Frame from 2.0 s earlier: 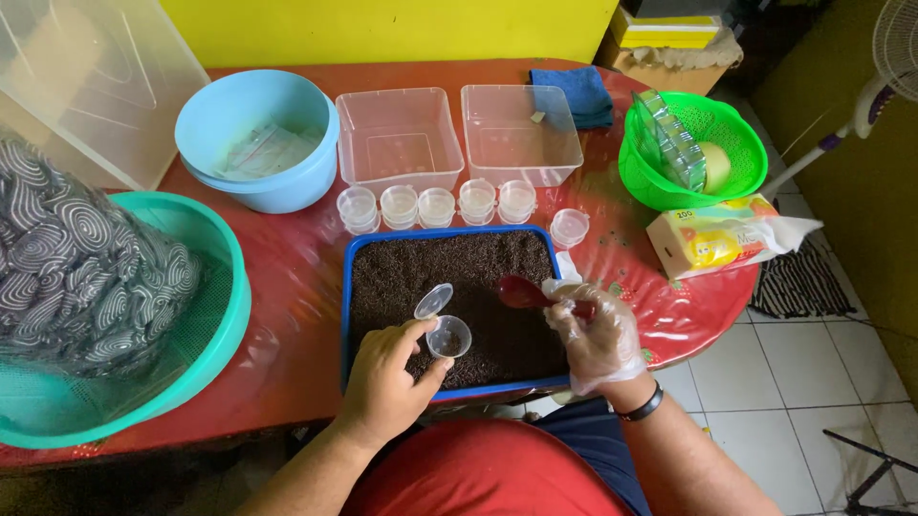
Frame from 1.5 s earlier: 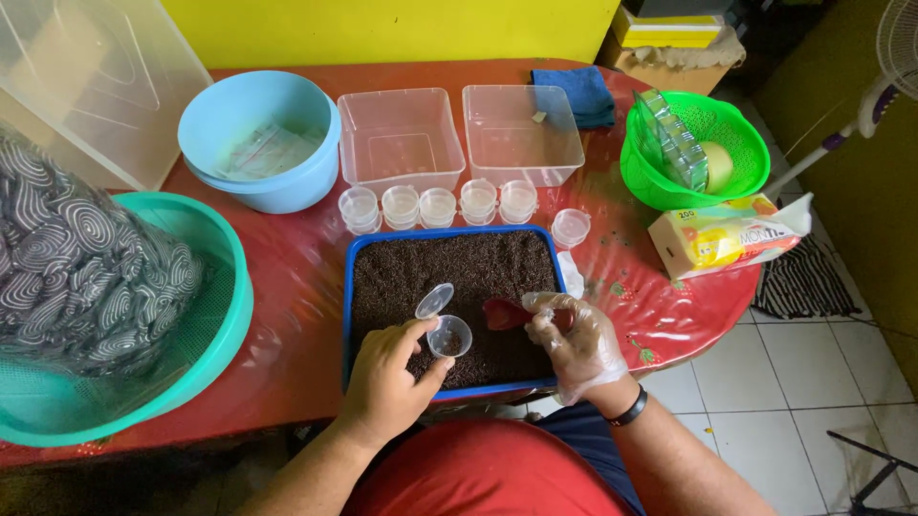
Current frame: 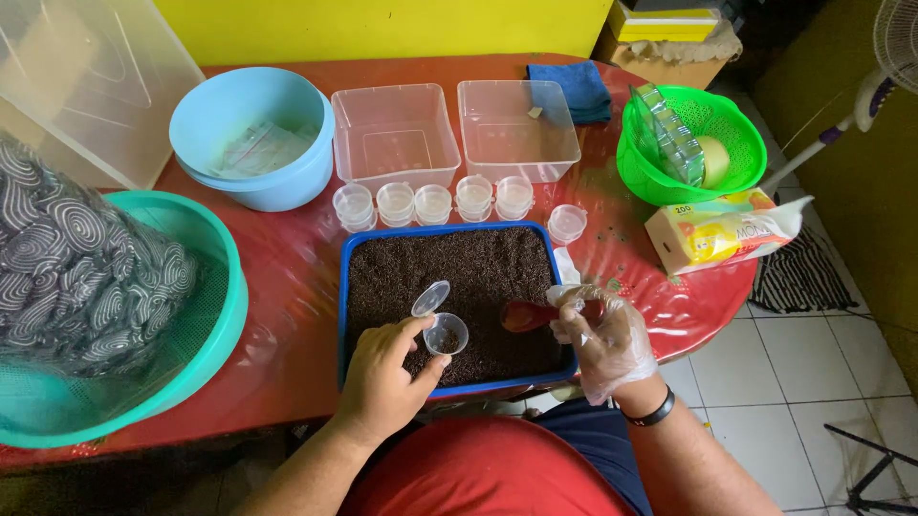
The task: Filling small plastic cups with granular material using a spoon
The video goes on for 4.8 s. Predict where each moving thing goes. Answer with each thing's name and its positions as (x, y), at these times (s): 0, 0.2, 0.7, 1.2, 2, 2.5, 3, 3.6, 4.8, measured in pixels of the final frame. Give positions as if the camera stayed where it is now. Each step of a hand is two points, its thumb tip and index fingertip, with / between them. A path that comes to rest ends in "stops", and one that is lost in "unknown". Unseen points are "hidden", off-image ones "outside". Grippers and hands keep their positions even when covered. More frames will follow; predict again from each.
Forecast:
red plastic spoon: (542, 314) (518, 318) (545, 326) (533, 332) (538, 324) (525, 329) (507, 326) (537, 320) (530, 329)
right hand: (564, 306)/(554, 302) (550, 327)/(541, 316) (566, 312)/(562, 318) (549, 320)/(541, 319) (562, 310)/(552, 308) (543, 317)/(532, 315) (542, 342)/(533, 326) (549, 317)/(540, 304) (544, 319)/(536, 315)

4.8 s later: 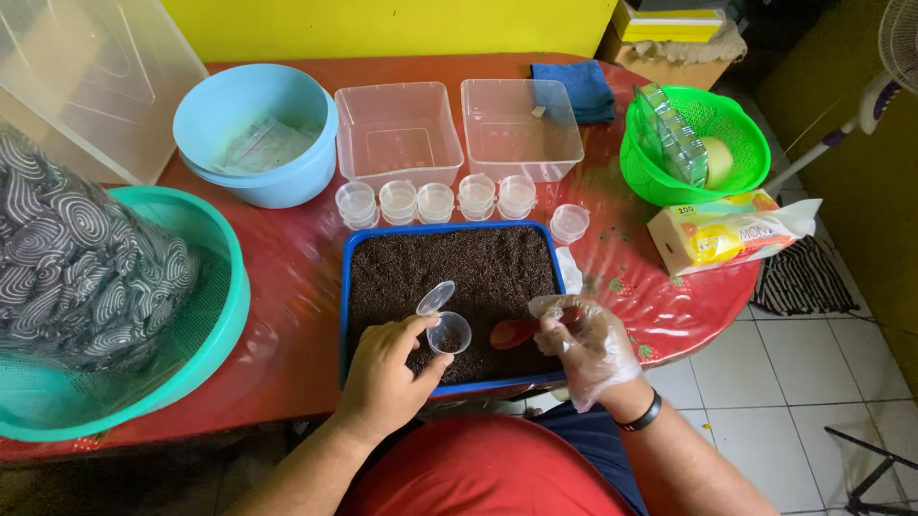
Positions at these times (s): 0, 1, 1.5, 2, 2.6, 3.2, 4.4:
red plastic spoon: (531, 328) (539, 311) (521, 329) (508, 317) (517, 344) (526, 319) (529, 317)
right hand: (546, 318)/(538, 313) (568, 312)/(559, 311) (540, 321)/(532, 318) (548, 336)/(539, 321) (542, 321)/(534, 324) (556, 313)/(541, 303) (556, 309)/(540, 302)

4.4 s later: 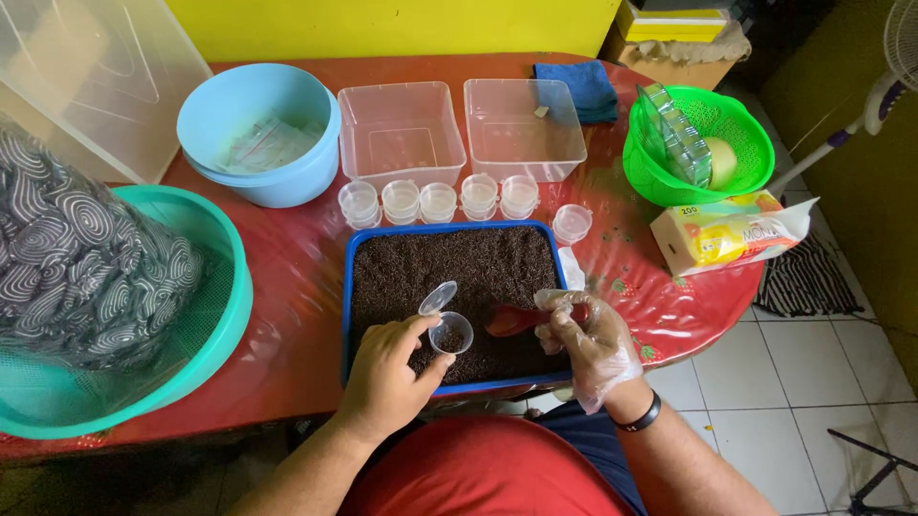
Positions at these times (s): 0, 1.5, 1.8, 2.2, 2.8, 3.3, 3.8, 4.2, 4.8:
red plastic spoon: (531, 318) (527, 316) (499, 317) (527, 326) (529, 313) (526, 318) (542, 354) (534, 356) (536, 326)
right hand: (558, 310)/(541, 303) (557, 312)/(544, 306) (539, 346)/(528, 328) (557, 307)/(540, 308) (561, 309)/(543, 304) (564, 320)/(548, 311) (574, 328)/(566, 336) (559, 327)/(552, 336) (578, 312)/(561, 313)

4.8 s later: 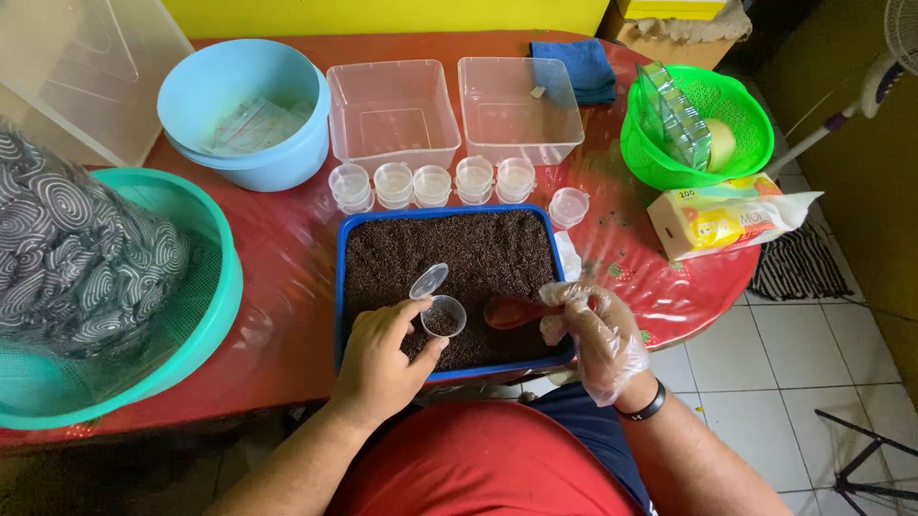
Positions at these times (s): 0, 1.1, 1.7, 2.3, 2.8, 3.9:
red plastic spoon: (532, 311) (536, 296) (560, 263) (533, 291) (532, 297) (488, 316)
right hand: (574, 298)/(557, 298) (547, 290)/(535, 284) (571, 269)/(565, 258) (540, 298)/(530, 282) (542, 297)/(531, 284) (503, 329)/(493, 310)

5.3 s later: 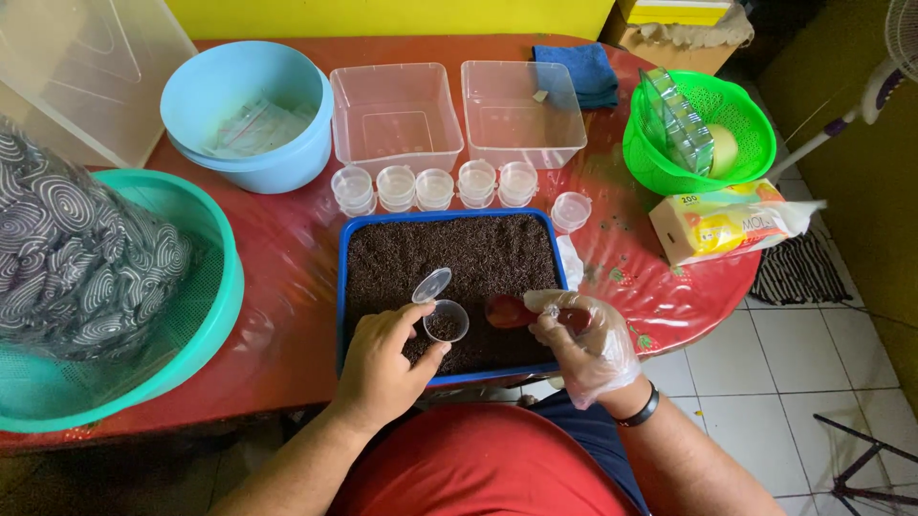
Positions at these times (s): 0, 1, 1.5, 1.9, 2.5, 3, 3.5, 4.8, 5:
red plastic spoon: (529, 314) (505, 315) (538, 313) (536, 308) (593, 318) (536, 342) (526, 337) (547, 341) (542, 339)
left hand: (443, 347)/(434, 311) (430, 337)/(413, 301) (431, 338)/(416, 301) (434, 337)/(418, 302) (435, 341)/(423, 302) (441, 350)/(431, 311) stops
right hand: (541, 316)/(528, 302) (509, 330)/(502, 319) (548, 326)/(542, 313) (543, 319)/(541, 306) (611, 324)/(608, 317) (544, 345)/(540, 335) (526, 339)/(525, 326) (548, 349)/(543, 335) (542, 354)/(535, 341)

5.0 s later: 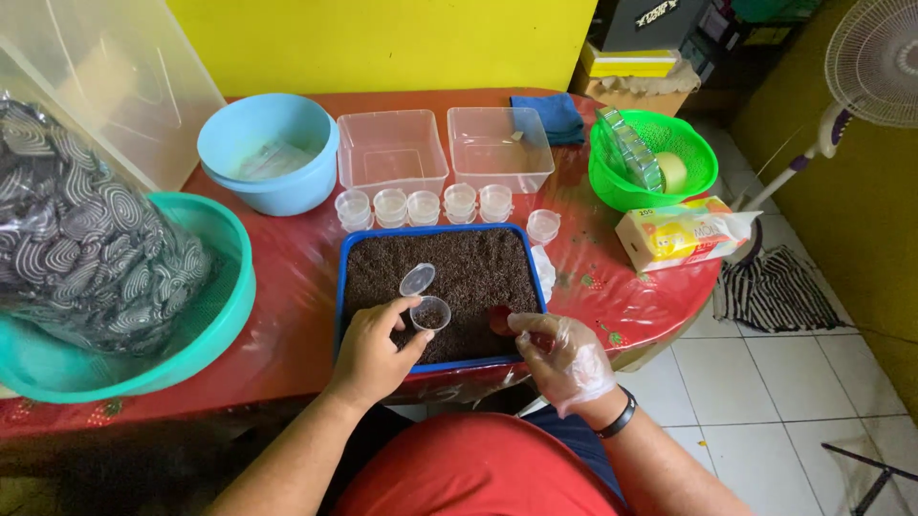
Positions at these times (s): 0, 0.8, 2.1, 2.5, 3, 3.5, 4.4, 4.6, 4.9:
red plastic spoon: (516, 325) (504, 303) (529, 320) (495, 289) (487, 309) (482, 316) (506, 304) (515, 297) (500, 303)
right hand: (516, 338)/(511, 329) (510, 303)/(511, 297) (544, 332)/(541, 326) (505, 309)/(494, 298) (504, 328)/(487, 318) (499, 332)/(484, 325) (515, 315)/(514, 314) (517, 314)/(511, 310) (505, 318)/(502, 310)

